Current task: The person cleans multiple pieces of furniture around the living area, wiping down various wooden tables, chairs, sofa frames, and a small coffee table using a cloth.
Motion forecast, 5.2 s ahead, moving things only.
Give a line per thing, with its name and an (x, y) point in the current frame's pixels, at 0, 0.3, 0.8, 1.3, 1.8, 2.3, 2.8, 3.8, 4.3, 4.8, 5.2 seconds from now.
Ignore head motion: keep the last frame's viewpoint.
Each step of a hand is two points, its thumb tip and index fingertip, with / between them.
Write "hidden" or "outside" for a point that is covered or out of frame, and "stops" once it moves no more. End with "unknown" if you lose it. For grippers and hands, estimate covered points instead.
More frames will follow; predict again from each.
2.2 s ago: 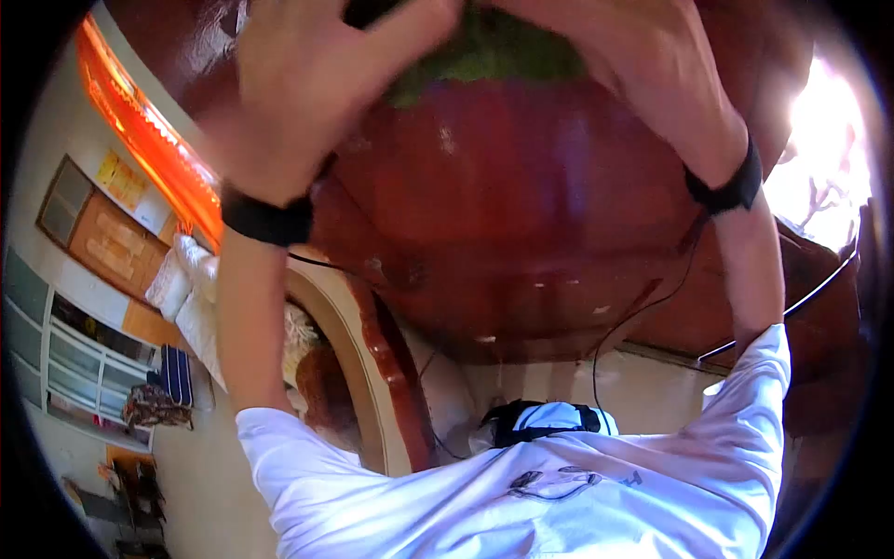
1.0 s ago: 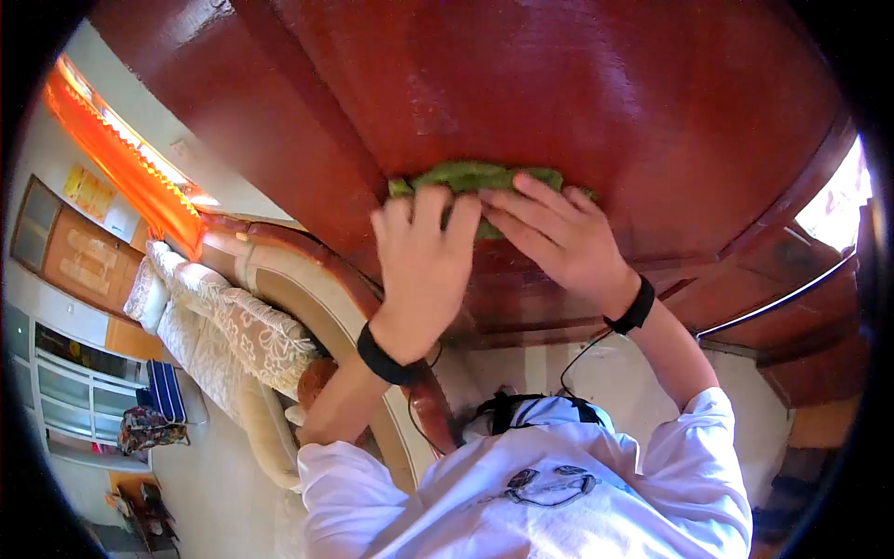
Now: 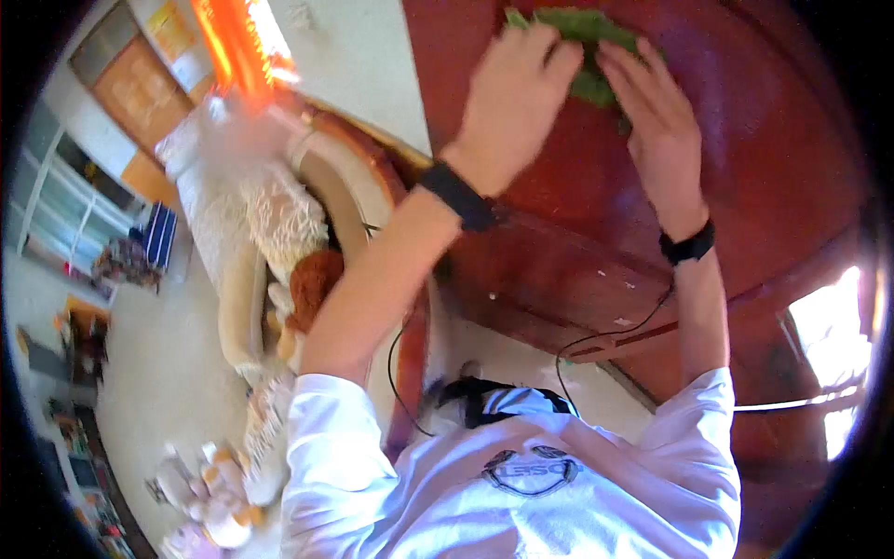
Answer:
green cleaning cloth: (584, 49) (556, 248) (499, 462) outside outside outside hidden hidden hidden hidden hidden
left hand: (547, 77)/(571, 53) (535, 264)/(545, 248) (493, 471)/(484, 459) outside outside outside unknown
right hand: (629, 104)/(605, 64) (587, 258)/(568, 248) (516, 466)/(494, 452) outside outside outside unknown

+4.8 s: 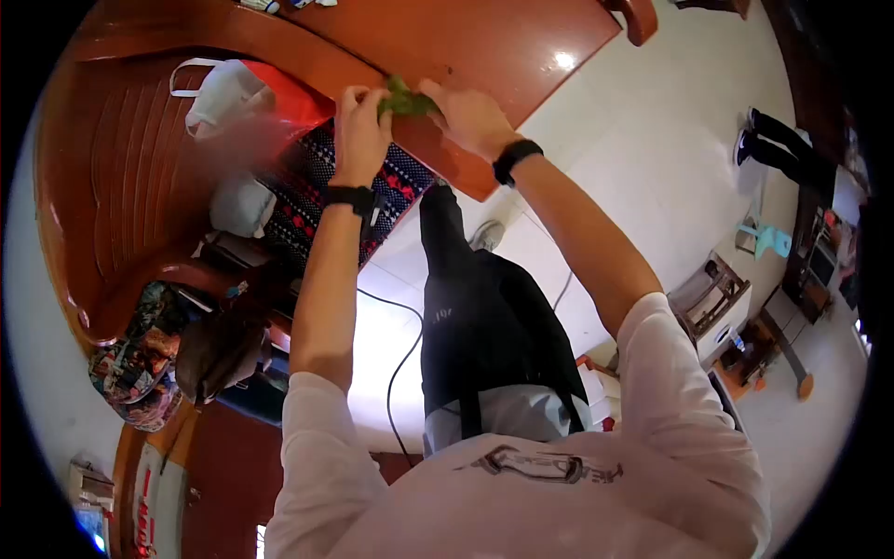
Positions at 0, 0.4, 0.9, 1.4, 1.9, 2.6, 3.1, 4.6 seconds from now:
green cleaning cloth: (405, 101) (457, 146) (505, 218) (460, 154) (582, 205) outside (644, 53) (764, 9)
left hand: (385, 111)/(383, 92) (449, 173)/(449, 154) (486, 216)/(486, 206) (451, 171)/(452, 152) (559, 203)/(559, 198) outside (630, 49)/(628, 46) (764, 4)/outside
right hand: (437, 114)/(425, 96) (491, 170)/(475, 156) (523, 227)/(519, 211) (484, 182)/(473, 167) (608, 210)/(600, 200) outside (660, 56)/(649, 52) (772, 22)/(764, 14)

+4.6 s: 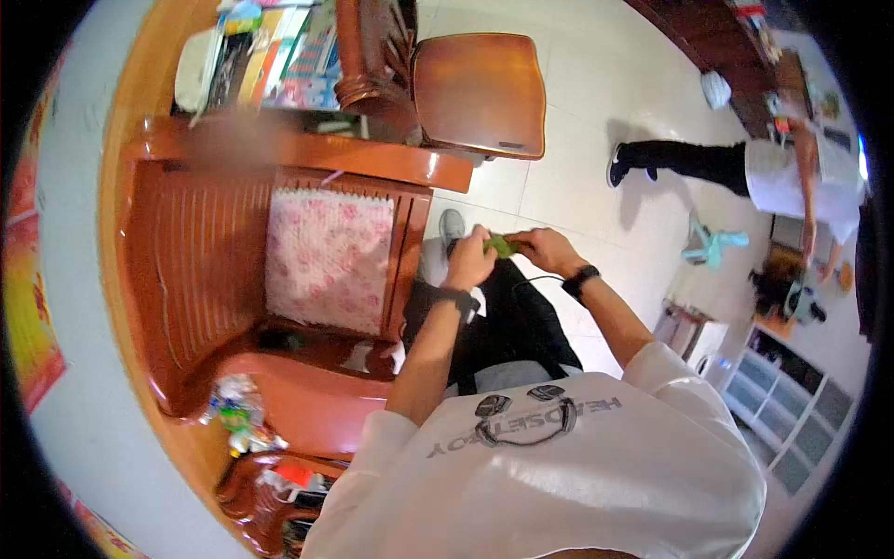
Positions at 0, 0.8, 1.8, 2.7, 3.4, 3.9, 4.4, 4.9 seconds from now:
green cleaning cloth: (500, 245) (528, 160) (619, 176) (739, 89) (767, 83) (744, 27) (742, 36) (766, 82)
left hand: (492, 247)/(484, 239) (519, 154)/(521, 146) (605, 165)/(608, 153) (729, 84)/(727, 76) (763, 71)/(764, 72) (739, 21)/(742, 21) (739, 30)/(739, 28) (766, 77)/(767, 76)
right hand: (520, 249)/(508, 239) (540, 170)/(535, 163) (633, 190)/(630, 186) (748, 100)/(749, 93) (768, 92)/(768, 91) (747, 36)/(745, 30) (746, 46)/(743, 38) (766, 89)/(766, 84)

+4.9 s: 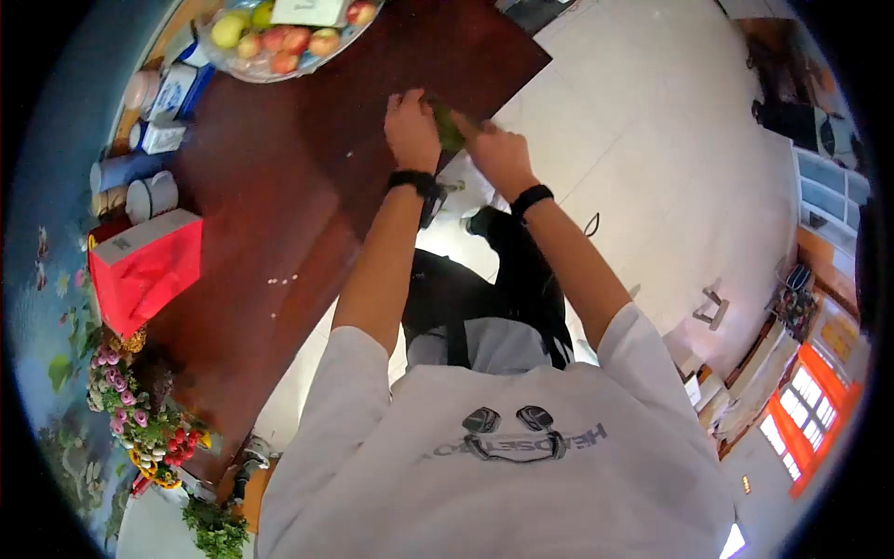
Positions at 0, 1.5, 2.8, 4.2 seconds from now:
green cleaning cloth: (447, 127) (455, 81) (289, 271) (292, 310)
left hand: (423, 106)/(420, 90) (436, 67)/(428, 53) (280, 273)/(271, 278) (295, 323)/(280, 323)
right hand: (474, 143)/(455, 115) (483, 103)/(465, 72) (325, 269)/(300, 255) (304, 303)/(287, 299)

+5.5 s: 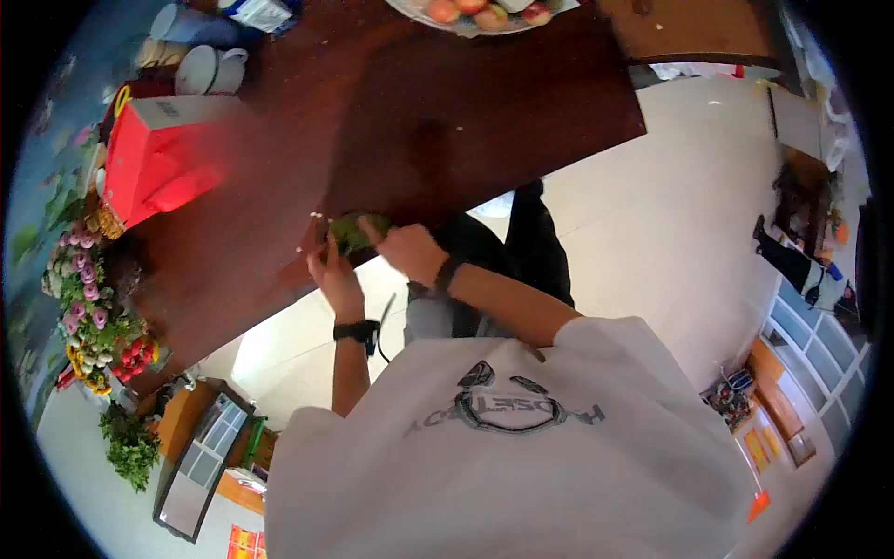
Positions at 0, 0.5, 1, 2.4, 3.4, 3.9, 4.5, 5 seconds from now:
green cleaning cloth: (355, 232) (342, 159) (595, 107) (523, 107) (299, 221) (477, 99) (282, 229) (325, 166)
left hand: (339, 256)/(332, 232) (337, 164)/(326, 144) (582, 106)/(581, 89) (513, 94)/(509, 89) (313, 224)/(302, 223) (460, 99)/(464, 78) (295, 250)/(280, 235) (326, 178)/(312, 159)
right hand: (389, 248)/(366, 217) (380, 170)/(360, 142) (606, 139)/(608, 106) (503, 144)/(526, 119) (329, 221)/(308, 206) (455, 141)/(473, 113) (304, 236)/(279, 214) (368, 192)/(350, 156)

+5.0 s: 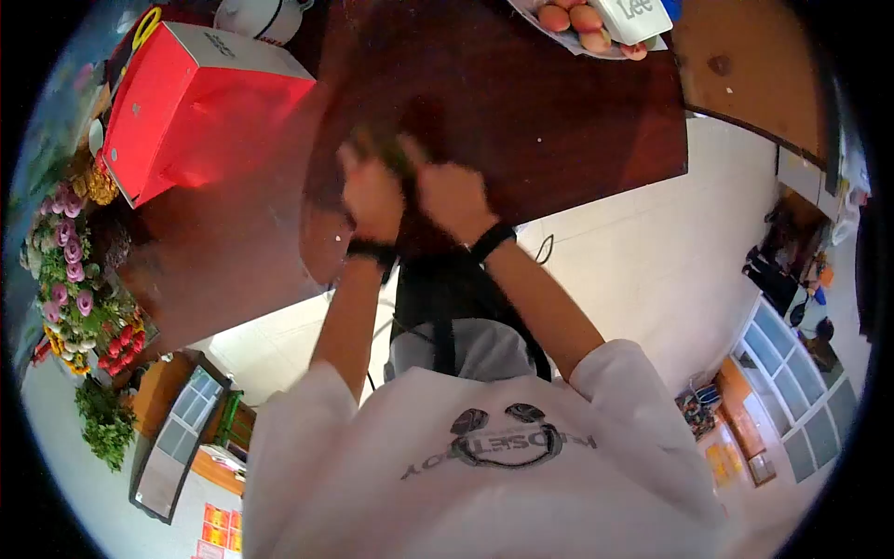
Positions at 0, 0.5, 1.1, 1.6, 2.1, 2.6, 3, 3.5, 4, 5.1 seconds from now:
green cleaning cloth: (383, 148) (511, 45) (325, 251) (487, 193) (516, 213) (447, 216) (663, 164) (620, 167) (402, 240) (480, 20)
left hand: (384, 163)/(369, 138) (489, 51)/(487, 28) (346, 288)/(330, 270) (474, 210)/(473, 186) (481, 216)/(499, 184) (414, 230)/(403, 218) (649, 145)/(650, 139) (594, 160)/(600, 147) (370, 260)/(362, 251) (470, 32)/(460, 1)
right hand: (428, 185)/(413, 142) (501, 85)/(508, 64) (343, 257)/(317, 235) (510, 232)/(512, 190) (540, 238)/(539, 207) (489, 234)/(460, 225) (666, 190)/(671, 162) (617, 203)/(628, 167) (444, 268)/(415, 236) (480, 69)/(483, 59)

